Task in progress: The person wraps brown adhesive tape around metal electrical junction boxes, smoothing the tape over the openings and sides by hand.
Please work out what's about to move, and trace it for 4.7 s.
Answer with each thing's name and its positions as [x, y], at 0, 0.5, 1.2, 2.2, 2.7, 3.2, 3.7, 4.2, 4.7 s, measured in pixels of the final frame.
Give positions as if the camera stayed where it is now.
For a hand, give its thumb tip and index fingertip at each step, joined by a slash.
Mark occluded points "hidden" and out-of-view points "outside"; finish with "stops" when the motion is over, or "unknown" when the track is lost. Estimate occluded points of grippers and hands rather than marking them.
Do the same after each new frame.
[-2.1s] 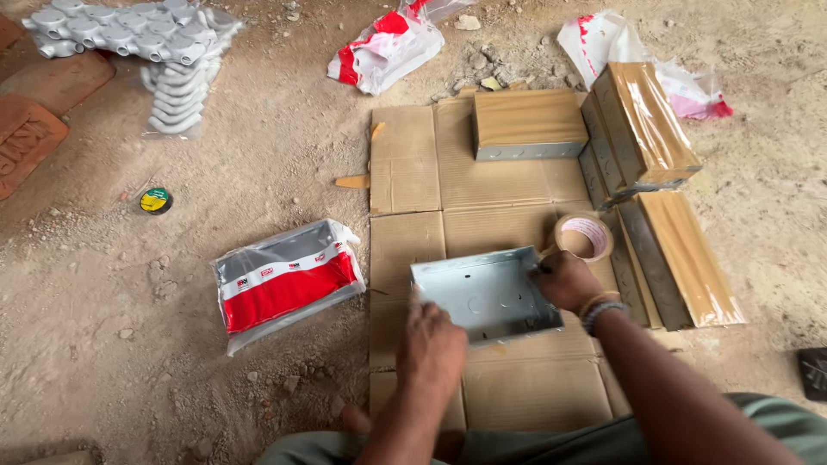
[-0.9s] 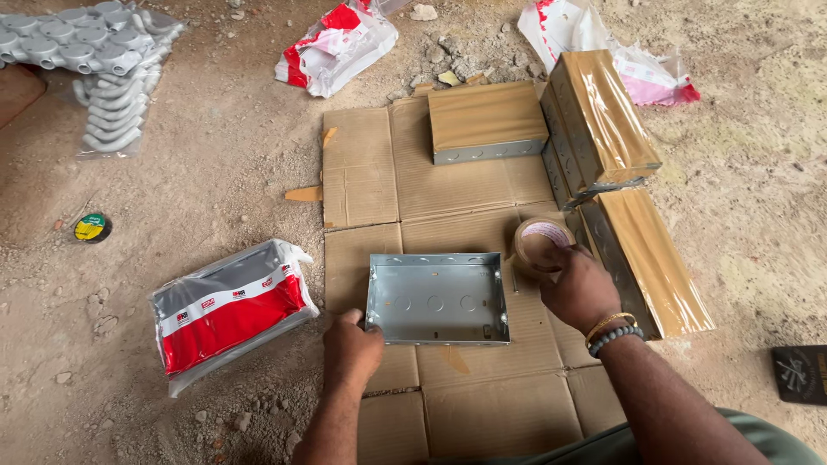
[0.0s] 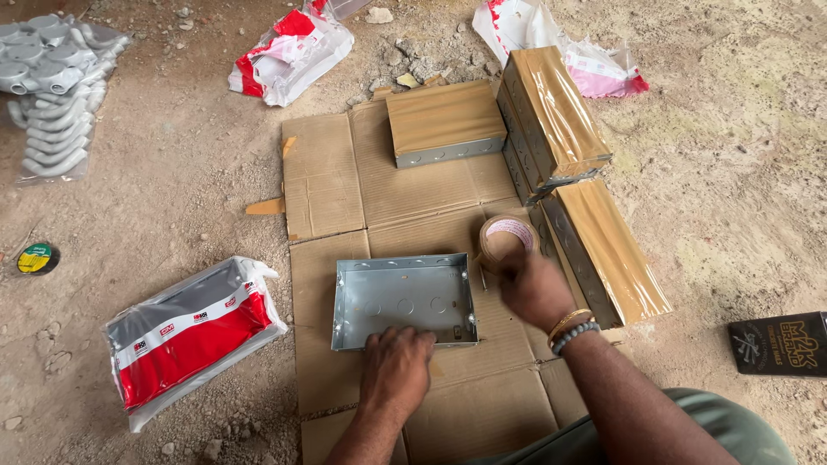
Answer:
open metal junction box: [403, 301] [400, 300] [383, 297] stops
brown adhesive tape roll: [508, 243] [500, 234] [439, 290] [493, 294] [519, 265] [508, 262] stops
left hand: [418, 351]/[430, 346] [398, 339]/[402, 344] [411, 293]/[409, 291] [372, 254]/[374, 259] [309, 256]/[312, 261] [310, 249]/[312, 256] [312, 249]/[313, 258] [312, 248]/[315, 258] [319, 242]/[318, 258]
right hand: [502, 274]/[497, 275] [511, 259]/[509, 251] [453, 317]/[450, 312] [490, 328]/[482, 291] [511, 260]/[524, 269] [493, 255]/[511, 264] [489, 253]/[507, 266] stops

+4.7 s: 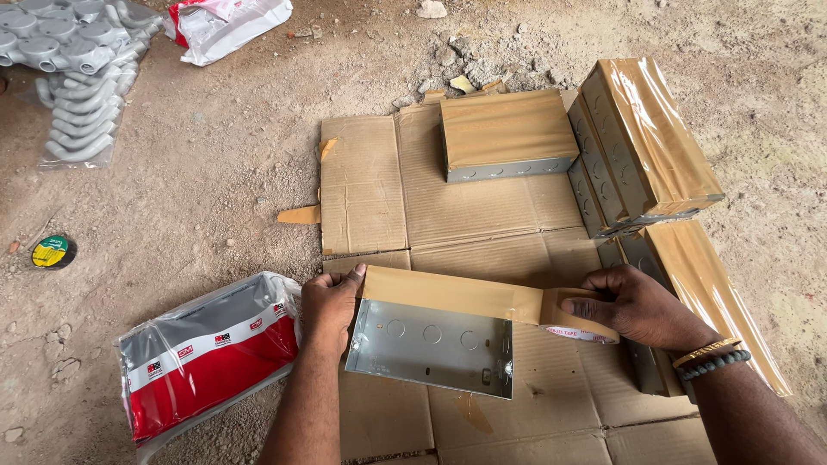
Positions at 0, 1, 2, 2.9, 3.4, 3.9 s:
open metal junction box: [432, 336] [435, 334] [441, 334] [436, 337] [447, 343] [430, 332]
brown adhesive tape roll: [579, 315] [580, 313] [587, 316] [587, 320] [589, 337] [604, 343]
left hand: [362, 266]/[359, 283] [367, 284]/[365, 282] [398, 316]/[386, 264] [505, 290]/[497, 297] [420, 309]/[436, 253] [365, 308]/[371, 247]
right hand: [561, 306]/[581, 321] [566, 305]/[580, 315] [572, 307]/[585, 316] [569, 315]/[588, 321] [577, 334]/[586, 325] [583, 334]/[578, 331]

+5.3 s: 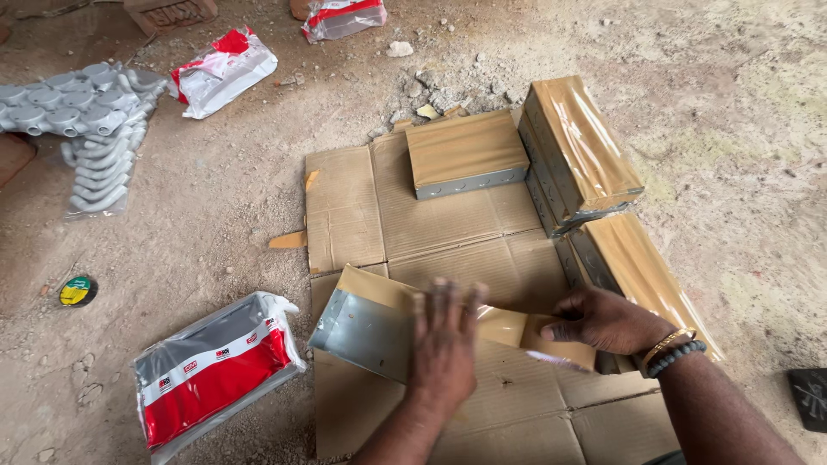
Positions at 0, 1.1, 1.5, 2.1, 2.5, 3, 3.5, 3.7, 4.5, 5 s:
open metal junction box: [385, 327] [375, 340] [375, 340] [375, 340] [375, 340] [375, 340] [375, 340] [375, 340] [375, 340] [408, 343]
brown adhesive tape roll: [560, 342] [514, 444] [511, 438] [509, 437] [512, 437] [522, 447] [517, 443] [515, 440] outside outside
small metal nail: hidden [482, 328] [477, 340] [467, 359] [471, 359] [485, 360] hidden hidden hidden hidden
left hand: [452, 348]/[470, 283] [505, 402]/[501, 379] [496, 397]/[495, 382] [493, 400]/[495, 377] [500, 400]/[499, 381] [513, 412]/[509, 386] [504, 404]/[509, 395] [497, 399]/[501, 389] [532, 436]/[534, 420] [538, 442]/[542, 428]
right hand: [539, 334]/[555, 331] [502, 336]/[497, 330] [497, 336]/[494, 327] [477, 354]/[480, 355] [483, 359]/[479, 355] [493, 359]/[496, 360] [485, 366]/[489, 363] [483, 366]/[490, 361] [515, 356]/[523, 352] [462, 375]/[471, 309]

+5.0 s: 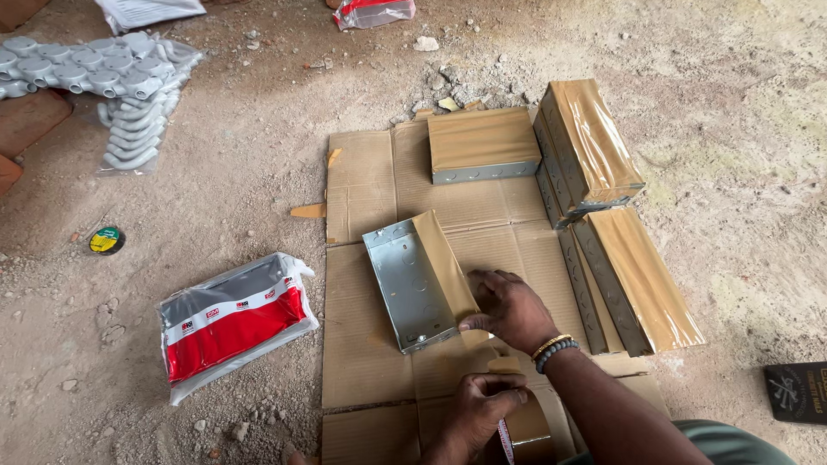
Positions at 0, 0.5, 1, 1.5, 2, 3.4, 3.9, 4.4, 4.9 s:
brown adhesive tape roll: [525, 430] [523, 432] [518, 428] [520, 428] [515, 435] [490, 356] [480, 359] [478, 384] [471, 372]
left hand: [524, 395]/[528, 386] [524, 397]/[528, 388] [513, 390]/[495, 399] [519, 382]/[514, 389] [510, 383]/[497, 389] [476, 307]/[439, 255] [454, 307]/[453, 309] [391, 244]/[388, 241] [370, 228]/[366, 230]
right hand: [460, 331]/[472, 275] [466, 332]/[478, 264] [463, 309]/[480, 319] [461, 318]/[473, 303] [447, 345]/[433, 303] [486, 369]/[487, 361] [481, 378]/[486, 376] [475, 375]/[490, 372] [465, 357]/[474, 371]

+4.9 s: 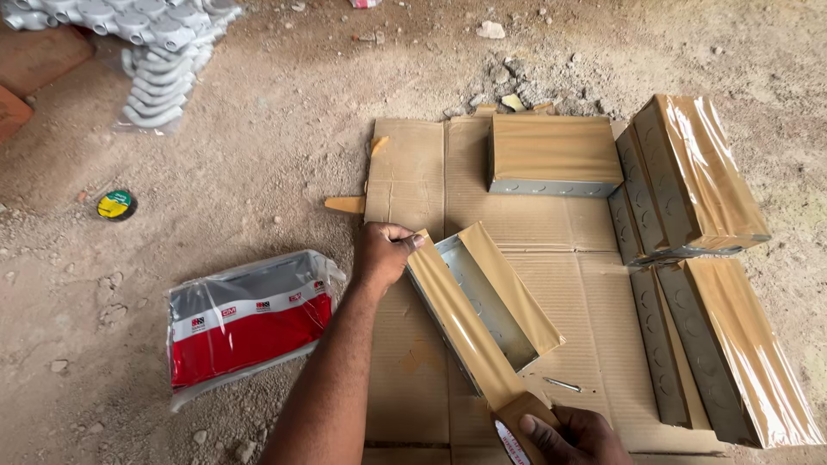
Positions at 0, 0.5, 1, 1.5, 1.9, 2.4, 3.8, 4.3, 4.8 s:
brown adhesive tape roll: [527, 430] [520, 432] [515, 434] [514, 433] [515, 433] [515, 435] [516, 436] [514, 439] [516, 448]
left hand: [422, 240]/[417, 240] [414, 245]/[411, 247] [414, 246]/[410, 248] [415, 243]/[413, 246] [417, 243]/[413, 247] [418, 246]/[412, 250] [401, 269]/[414, 257] [403, 281]/[408, 260] [436, 324]/[446, 269]
right hand: [524, 414]/[529, 427] [513, 419]/[523, 438] [506, 420]/[521, 447] [505, 419]/[520, 447] [506, 415]/[524, 439] [507, 418]/[518, 449] [500, 409]/[510, 431] [500, 413]/[520, 423] [501, 424]/[526, 454]

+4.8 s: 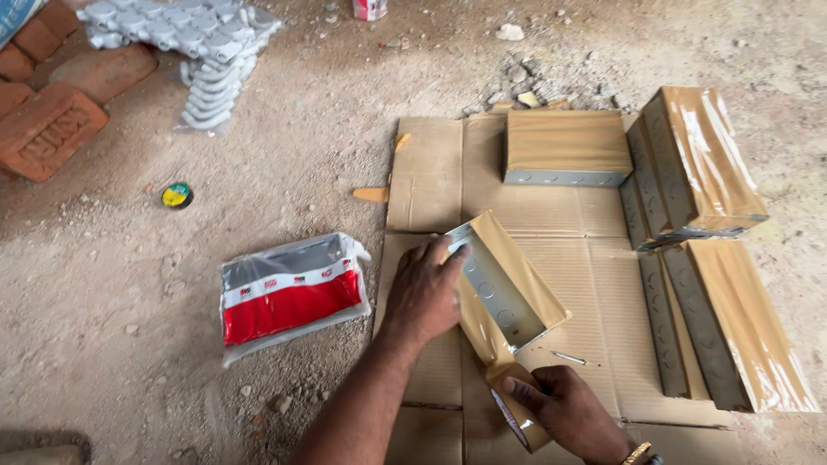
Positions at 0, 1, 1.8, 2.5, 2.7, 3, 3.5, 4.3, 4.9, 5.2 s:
open metal junction box: [498, 284] [474, 226] stops
brown adhesive tape roll: [521, 406] [504, 334] [513, 335] stops
small metal nail: [569, 358] hidden hidden hidden [507, 282] [499, 293] [493, 293] [505, 284] [513, 278] [528, 293]
left hand: [448, 294]/[457, 245] [438, 170]/[435, 176] [503, 300]/[490, 286] [517, 318]/[479, 275] [513, 325]/[481, 279] [512, 323]/[490, 282] [511, 322]/[489, 280] [519, 335]/[490, 281] [522, 346]/[490, 284] [525, 334]/[495, 286]
right hand: [507, 383]/[530, 412] [505, 324]/[511, 340] [519, 326]/[535, 345] [570, 306]/[566, 302] [514, 278]/[513, 271] [506, 283]/[508, 280] [501, 287]/[513, 289] [496, 295]/[499, 298] [524, 274]/[527, 280] [542, 295]/[541, 308]

